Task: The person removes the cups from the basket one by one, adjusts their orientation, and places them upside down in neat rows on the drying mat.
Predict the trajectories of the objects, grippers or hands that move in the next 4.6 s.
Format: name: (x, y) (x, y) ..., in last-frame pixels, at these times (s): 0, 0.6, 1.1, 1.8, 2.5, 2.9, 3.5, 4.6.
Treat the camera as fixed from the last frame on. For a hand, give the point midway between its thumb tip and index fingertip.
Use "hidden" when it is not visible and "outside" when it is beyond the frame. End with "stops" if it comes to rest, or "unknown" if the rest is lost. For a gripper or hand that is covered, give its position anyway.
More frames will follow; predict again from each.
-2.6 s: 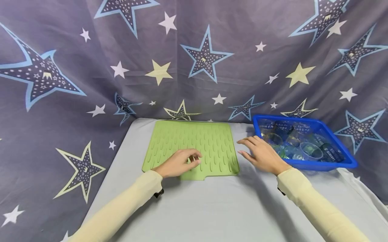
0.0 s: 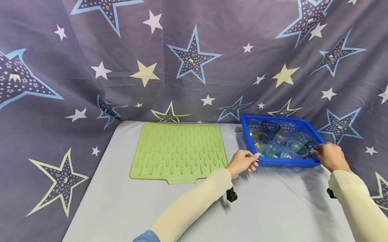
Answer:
dark smoky glass cup: (311, 146) (311, 146) (311, 147) (316, 146) (319, 138) (310, 135) (290, 131) (252, 136)
left hand: (253, 157) (253, 157) (253, 158) (253, 158) (253, 157) (253, 157) (239, 153) (223, 145)
right hand: (307, 151) (306, 155) (305, 154) (316, 150) (316, 143) (309, 139) (290, 136) (254, 141)

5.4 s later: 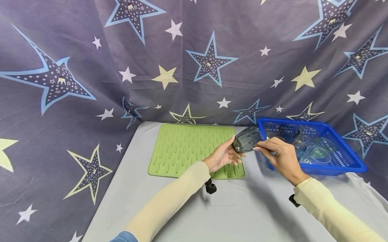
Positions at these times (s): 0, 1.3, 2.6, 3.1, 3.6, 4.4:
dark smoky glass cup: (247, 140) (213, 145) (170, 131) (164, 129) (168, 127) (169, 127)
left hand: (234, 141) (201, 136) (166, 123) (160, 120) (164, 119) (167, 119)
right hand: (251, 147) (264, 160) stops

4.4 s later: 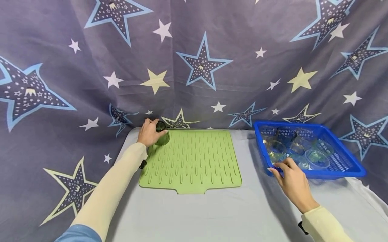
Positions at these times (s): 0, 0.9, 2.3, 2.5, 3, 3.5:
left hand: (158, 125) (157, 124) (199, 148) (208, 154) (225, 166) (235, 174)
right hand: (266, 168) (266, 168) (260, 163) (264, 159) (285, 157) (304, 157)

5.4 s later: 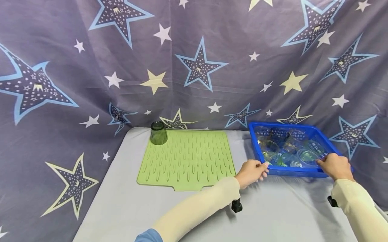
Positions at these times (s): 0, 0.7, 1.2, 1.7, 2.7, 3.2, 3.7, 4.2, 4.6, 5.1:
clear glass cup: (305, 159) (307, 158) (309, 158) (313, 154) (311, 149) (299, 147) (284, 148) (280, 151) (272, 148) (255, 143)
left hand: (262, 167) (262, 167) (262, 167) (262, 166) (260, 166) (259, 161) (262, 152) (261, 146) (254, 145) (238, 137)

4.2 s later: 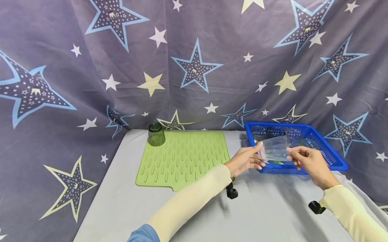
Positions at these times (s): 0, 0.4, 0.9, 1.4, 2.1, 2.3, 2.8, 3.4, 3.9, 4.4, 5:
clear glass cup: (273, 149) (266, 145) (250, 142) (234, 141) (206, 143) (197, 143) (179, 146) (165, 145) (154, 147) stops
left hand: (257, 145) (250, 144) (235, 137) (219, 134) (194, 133) (187, 134) (173, 136) (159, 135) (149, 136) stops
right hand: (281, 151) (275, 154) (260, 164) stops

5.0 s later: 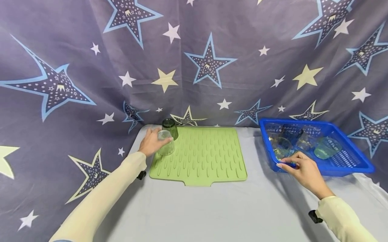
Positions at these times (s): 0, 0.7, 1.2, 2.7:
left hand: (162, 133) (162, 130) (176, 131) (255, 159)
right hand: (273, 164) (272, 163) (271, 158) (316, 150)

